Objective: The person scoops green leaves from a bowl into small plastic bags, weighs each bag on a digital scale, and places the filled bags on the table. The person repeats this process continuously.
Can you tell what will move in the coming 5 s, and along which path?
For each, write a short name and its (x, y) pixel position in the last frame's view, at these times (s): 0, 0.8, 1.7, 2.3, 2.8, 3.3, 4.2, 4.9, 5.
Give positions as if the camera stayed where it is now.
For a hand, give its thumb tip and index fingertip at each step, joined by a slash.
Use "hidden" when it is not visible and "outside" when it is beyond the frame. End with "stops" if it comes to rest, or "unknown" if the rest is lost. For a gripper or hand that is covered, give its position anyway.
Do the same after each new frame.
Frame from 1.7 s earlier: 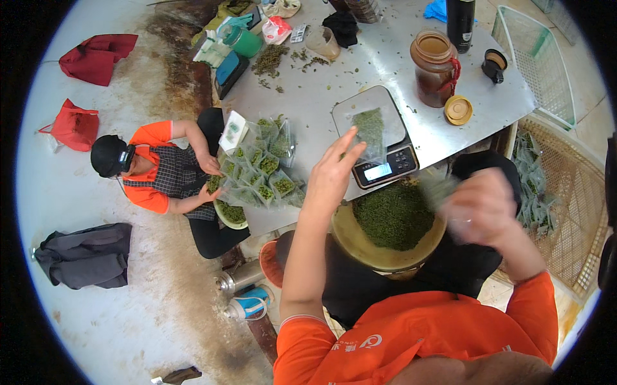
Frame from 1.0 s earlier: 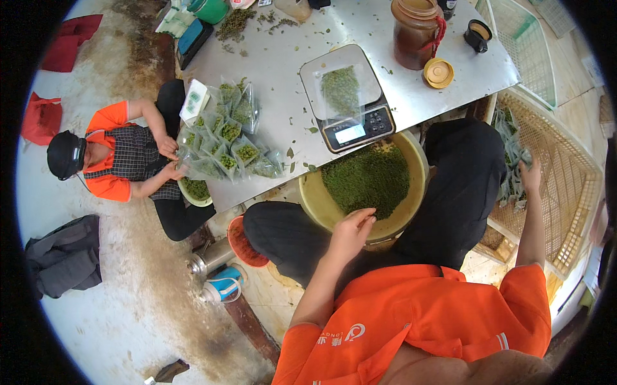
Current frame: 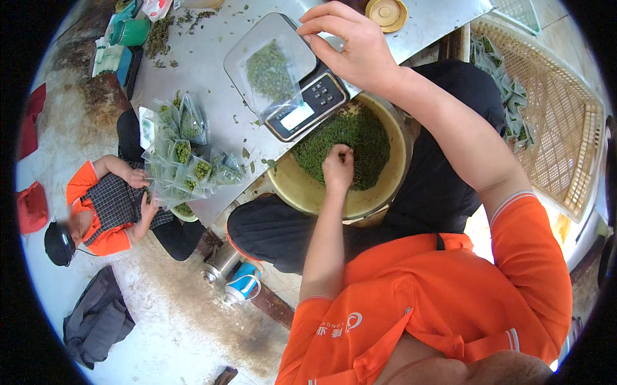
small plastic bag of green leaves: (270, 73) (270, 73) (270, 73) (268, 89) (275, 107) (276, 107) (314, 88) (512, 106) (511, 106)
small plastic bag of green leaves: (201, 170) (201, 170) (201, 170) (201, 170) (201, 170) (201, 170) (216, 108) (266, 77) (266, 77)
left hand: (347, 153)/(347, 149) (342, 165)/(346, 159) (303, 159)/(289, 142) (281, 131)/(274, 103) (275, 133)/(274, 97) (295, 135)/(287, 108) (225, 130)/(190, 110) (265, 130)/(251, 113) (263, 133)/(249, 116)
right hand: (310, 39)/(304, 34) (310, 46)/(303, 41) (315, 45)/(307, 40) (306, 117)/(295, 101) (292, 102)/(268, 81) (300, 104)/(288, 93) (341, 91)/(345, 93) (515, 112)/(518, 108) (517, 108)/(521, 103)

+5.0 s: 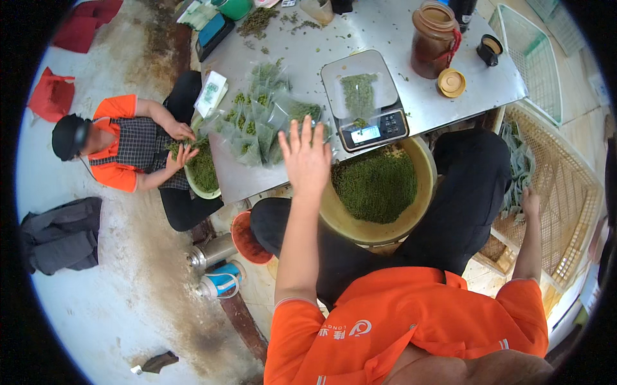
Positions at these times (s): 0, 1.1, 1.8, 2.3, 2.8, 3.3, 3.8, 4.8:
small plastic bag of green leaves: (358, 96) (358, 96) (358, 96) (358, 96) (356, 113) (370, 118) (371, 114) (491, 112)
small plastic bag of green leaves: (301, 113) (301, 111) (301, 111) (301, 111) (301, 111) (301, 111) (301, 111) (349, 92)
left hand: (326, 142)/(321, 123) (393, 190)/(394, 183) (353, 144)/(346, 133) (361, 165)/(347, 145) (350, 143)/(355, 122) (356, 136)/(369, 111) (369, 141)/(378, 118) (349, 134)/(324, 107)
right hand: (527, 188)/(531, 184) (397, 82)/(397, 76) (397, 84)/(397, 79) (397, 97)/(395, 89) (376, 132)/(375, 115) (373, 121)/(368, 99) (381, 120)/(380, 105) (503, 142)/(505, 132)

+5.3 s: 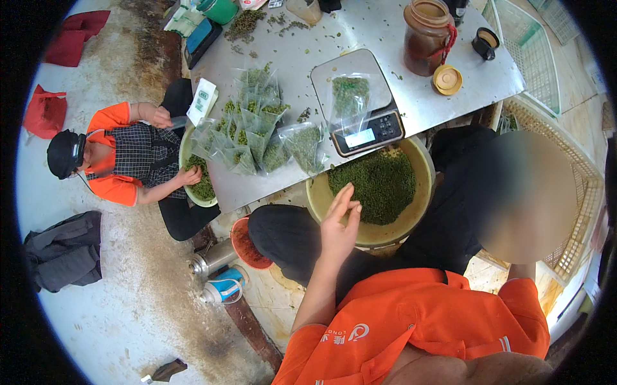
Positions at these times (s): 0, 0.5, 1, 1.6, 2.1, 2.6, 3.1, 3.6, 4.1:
left hand: (359, 208)/(352, 186) (367, 209)/(364, 190) (388, 196)/(392, 183) (343, 192)/(341, 184) (338, 149)/(327, 135) (345, 182)/(338, 173) (340, 148)/(331, 137) (343, 142)/(337, 139) (369, 185)/(367, 179)
right hand: (528, 194)/(533, 191) (450, 95)/(452, 80) (403, 79)/(403, 73) (399, 84)/(398, 80) (398, 84)/(398, 79) (398, 86)/(398, 80) (393, 88)/(393, 83) unknown

